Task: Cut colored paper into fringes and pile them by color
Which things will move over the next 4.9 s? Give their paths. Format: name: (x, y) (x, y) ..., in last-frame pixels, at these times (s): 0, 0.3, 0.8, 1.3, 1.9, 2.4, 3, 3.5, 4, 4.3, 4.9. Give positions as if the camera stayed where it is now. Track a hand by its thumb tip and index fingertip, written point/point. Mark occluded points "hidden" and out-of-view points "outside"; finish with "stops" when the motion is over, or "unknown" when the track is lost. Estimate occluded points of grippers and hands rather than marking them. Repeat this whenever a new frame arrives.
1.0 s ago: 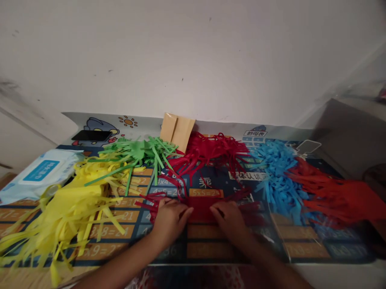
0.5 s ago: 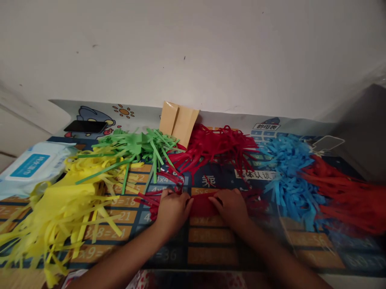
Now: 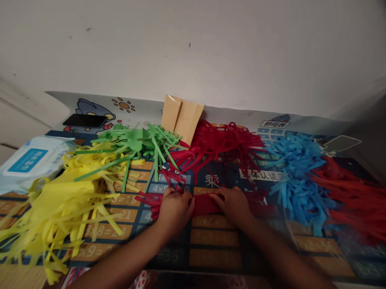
red fringed paper sheet: (204, 204) (206, 203) (211, 201) (206, 204) (204, 199) (207, 199) (205, 198) (205, 198) (206, 195) stops
left hand: (192, 197)/(188, 202) (192, 198)/(195, 195) (200, 209)/(199, 206) (190, 208)/(195, 207) (190, 196)/(186, 202) (198, 204)/(198, 201) (190, 197)/(190, 202) (190, 197)/(196, 199) (200, 197)/(201, 199) (193, 197)/(195, 199) (198, 197)/(205, 199)
right hand: (210, 193)/(215, 197) (216, 192)/(219, 192) (223, 200)/(220, 200) (219, 204)/(218, 206) (217, 194)/(222, 198) (215, 199)/(216, 201) (220, 197)/(222, 198) (219, 196)/(221, 197) (208, 196)/(211, 193) (216, 195)/(217, 195) (215, 196)/(216, 197)

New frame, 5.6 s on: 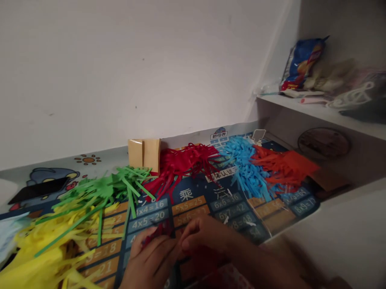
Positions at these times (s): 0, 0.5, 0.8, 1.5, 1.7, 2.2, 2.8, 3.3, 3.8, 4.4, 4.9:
red fringed paper sheet: (178, 243) (186, 249) (182, 251) (166, 253) (162, 254) (181, 244) (184, 248) (185, 249) (184, 248) (186, 253) (188, 257)
thin white tape strip: (256, 214) (256, 214) (256, 214) (256, 214) (256, 214) (256, 214) (256, 214) (256, 214) (256, 214) (244, 196) (221, 216)
left hand: (171, 256)/(184, 250) (178, 246)/(186, 245) (179, 244)/(185, 241) unknown
right hand: (183, 249)/(180, 248) (185, 250)/(191, 249) (181, 243)/(186, 239) (196, 187)/(194, 190) (187, 204)/(185, 206) (185, 230)/(187, 226) (186, 238)/(186, 236) (188, 243)/(189, 238) (192, 238)/(191, 240) (241, 202)/(241, 202) (224, 218)/(226, 225)

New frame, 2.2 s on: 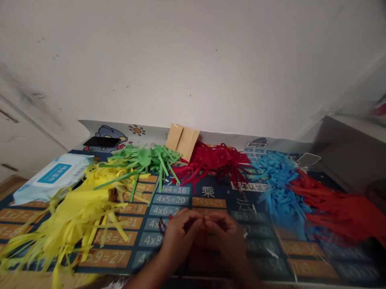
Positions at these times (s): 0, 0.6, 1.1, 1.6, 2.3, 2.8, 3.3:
red fringed paper sheet: (201, 233) (204, 238) (205, 239) (204, 238) (205, 243) (206, 248) (194, 253)
thin white tape strip: (286, 255) (286, 255) (286, 255) (286, 255) (276, 218) (245, 226) (206, 238)
left hand: (200, 218)/(203, 222) (203, 230)/(206, 225) (207, 234)/(208, 231) (204, 230)/(207, 228) unknown
right hand: (207, 221)/(209, 219) (209, 230)/(209, 228) (208, 235)/(209, 231) (212, 232)/(211, 234) (269, 222)/(269, 222) (249, 230)/(248, 237) (209, 245)/(212, 251)

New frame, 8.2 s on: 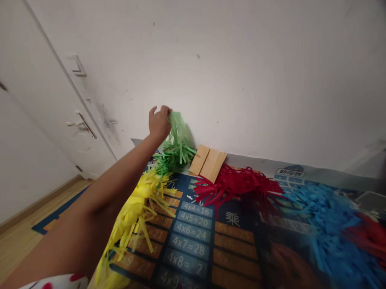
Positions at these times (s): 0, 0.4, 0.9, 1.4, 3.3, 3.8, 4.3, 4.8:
green fringed paper sheet: (177, 128) (182, 164) (214, 226) (244, 259) (226, 241) (225, 243) stops
left hand: (166, 117)/(172, 111) (189, 178)/(201, 164) (192, 240)/(210, 223) (232, 273)/(239, 256) (226, 257)/(227, 253) outside/(229, 273) (213, 233)/(211, 239) (212, 227)/(207, 230)
right hand: (275, 246)/(270, 246) (193, 270)/(189, 230) (237, 219)/(216, 203) unknown

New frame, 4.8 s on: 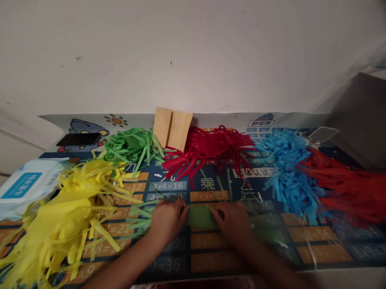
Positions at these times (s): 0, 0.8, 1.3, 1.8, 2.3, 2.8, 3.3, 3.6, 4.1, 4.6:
green fringed paper sheet: (201, 216) (205, 216) (206, 210) (201, 209) (202, 209) (203, 209) (202, 211) (205, 209) (205, 208) (201, 208)
left hand: (186, 204)/(183, 207) (191, 226)/(194, 218) (194, 224)/(197, 212) (187, 215)/(189, 216) (189, 202)/(183, 210) (193, 215)/(194, 212) (187, 212)/(192, 214) (188, 205)/(187, 210) (185, 209)/(197, 211) (197, 210)/(198, 213)
right hand: (213, 205)/(217, 213) (218, 228)/(210, 221) (223, 215)/(218, 213) (215, 214)/(215, 218) (216, 205)/(220, 211) (215, 216)/(213, 216) (214, 210)/(214, 213) (220, 207)/(222, 209) (220, 209)/(218, 209) (208, 215)/(207, 207)

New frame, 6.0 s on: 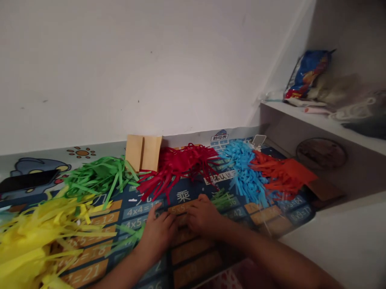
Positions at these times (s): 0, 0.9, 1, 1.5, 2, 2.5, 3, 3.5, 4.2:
green fringed paper sheet: (181, 218) (178, 263) (178, 261) (153, 260) (151, 261) (150, 237) (155, 231) (157, 233) (157, 234)
left hand: (174, 223)/(179, 225) (181, 251)/(184, 247) (177, 250)/(179, 248) (170, 223)/(174, 224) (158, 218)/(160, 226) (162, 210)/(165, 211) (164, 212)/(167, 214) (165, 214)/(170, 210) (168, 216)/(169, 213)

